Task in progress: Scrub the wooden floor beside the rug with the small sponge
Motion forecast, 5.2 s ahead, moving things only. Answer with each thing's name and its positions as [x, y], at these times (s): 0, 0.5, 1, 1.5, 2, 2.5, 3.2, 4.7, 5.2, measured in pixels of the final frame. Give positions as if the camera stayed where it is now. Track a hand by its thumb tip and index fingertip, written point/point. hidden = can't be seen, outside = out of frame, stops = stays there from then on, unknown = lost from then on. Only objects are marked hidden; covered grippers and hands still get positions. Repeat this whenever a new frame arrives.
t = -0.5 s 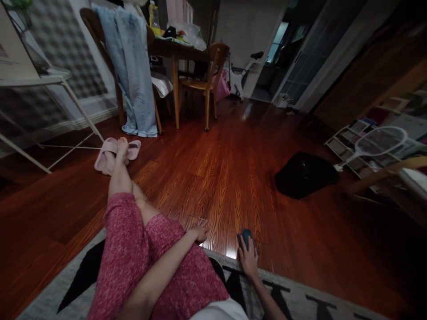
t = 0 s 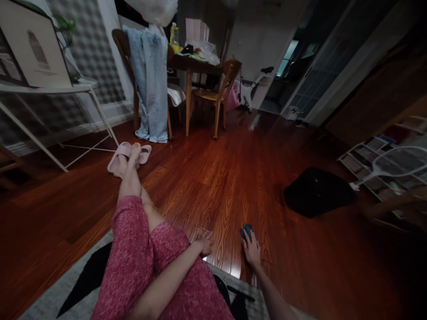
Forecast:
small teal sponge: [247, 233] [227, 206] [218, 196] [228, 183] [182, 166] [227, 170] [207, 192] [244, 221] [209, 223]
left hand: [211, 254]/[215, 243] [199, 229]/[198, 217] [195, 225]/[193, 219] [194, 217]/[193, 214] [190, 209]/[188, 204] [188, 201]/[187, 195] [199, 222]/[198, 215] [191, 223]/[191, 209] [195, 231]/[196, 219]
right hand: [245, 240]/[244, 231] [223, 211]/[223, 204] [217, 202]/[215, 197] [223, 181]/[227, 179] [178, 169]/[178, 165] [223, 170]/[226, 168] [203, 198]/[203, 191] [239, 224]/[242, 218] [205, 232]/[203, 221]

